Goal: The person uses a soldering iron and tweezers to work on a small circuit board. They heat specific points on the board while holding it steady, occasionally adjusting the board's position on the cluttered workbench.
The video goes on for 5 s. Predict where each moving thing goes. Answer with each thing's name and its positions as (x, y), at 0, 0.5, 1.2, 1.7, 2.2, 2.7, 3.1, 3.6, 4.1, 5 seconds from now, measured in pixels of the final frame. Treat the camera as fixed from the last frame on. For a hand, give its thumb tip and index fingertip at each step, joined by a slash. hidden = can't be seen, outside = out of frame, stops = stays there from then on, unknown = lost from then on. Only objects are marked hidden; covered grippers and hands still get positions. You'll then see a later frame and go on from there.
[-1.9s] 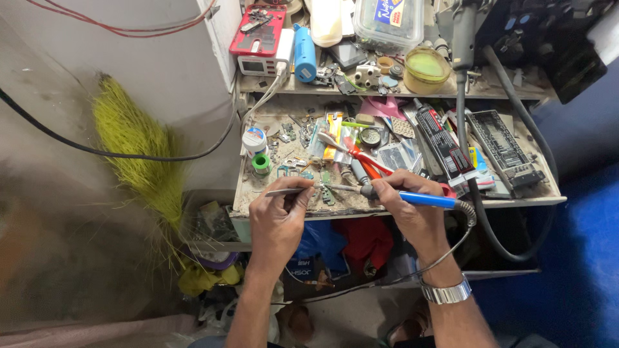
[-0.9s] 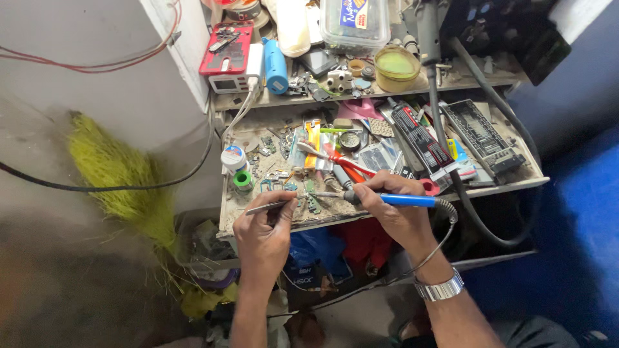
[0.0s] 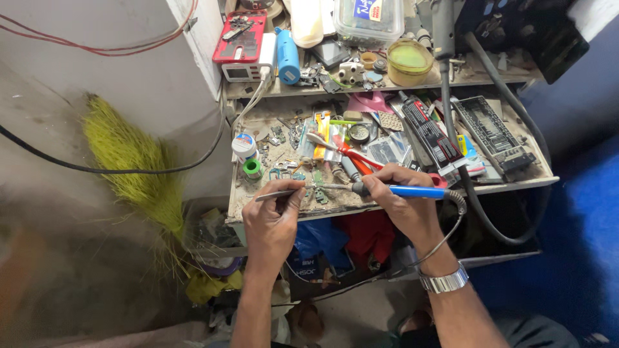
blue-handled soldering iron: (395, 190) (393, 190) (393, 189) (395, 192) (378, 186) (353, 168) (365, 180) (382, 185) (384, 185) (382, 190)
metal tweezers: (279, 193) (281, 194) (280, 192) (281, 195) (271, 189) (263, 177) (266, 185) (269, 201) (261, 189) (261, 178)
left hand: (303, 188)/(298, 183) (304, 189)/(299, 185) (304, 189)/(299, 184) (304, 191)/(299, 186) (294, 187)/(288, 183) (282, 175)/(277, 172) (288, 183)/(284, 179) (294, 194)/(287, 186) (289, 184)/(286, 177) (290, 182)/(283, 175)
right hand: (369, 179)/(366, 185) (369, 180)/(365, 183) (368, 179)/(365, 183) (371, 181)/(366, 185) (357, 176)/(352, 180) (333, 158)/(331, 168) (346, 169)/(343, 178) (352, 186)/(350, 172) (355, 175)/(354, 167) (359, 179)/(362, 182)

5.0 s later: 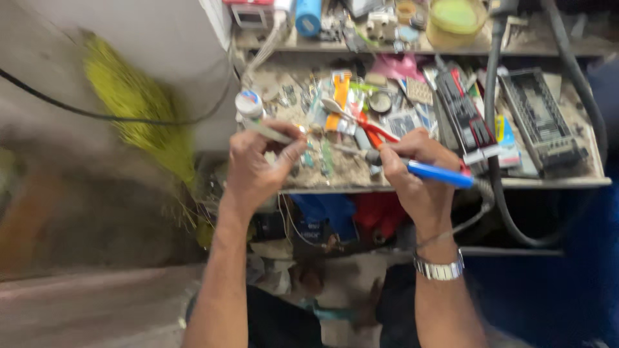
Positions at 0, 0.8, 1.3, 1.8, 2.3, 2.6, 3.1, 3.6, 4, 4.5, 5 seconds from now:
right hand: (387, 149)/(389, 153) (378, 152)/(381, 158) stops

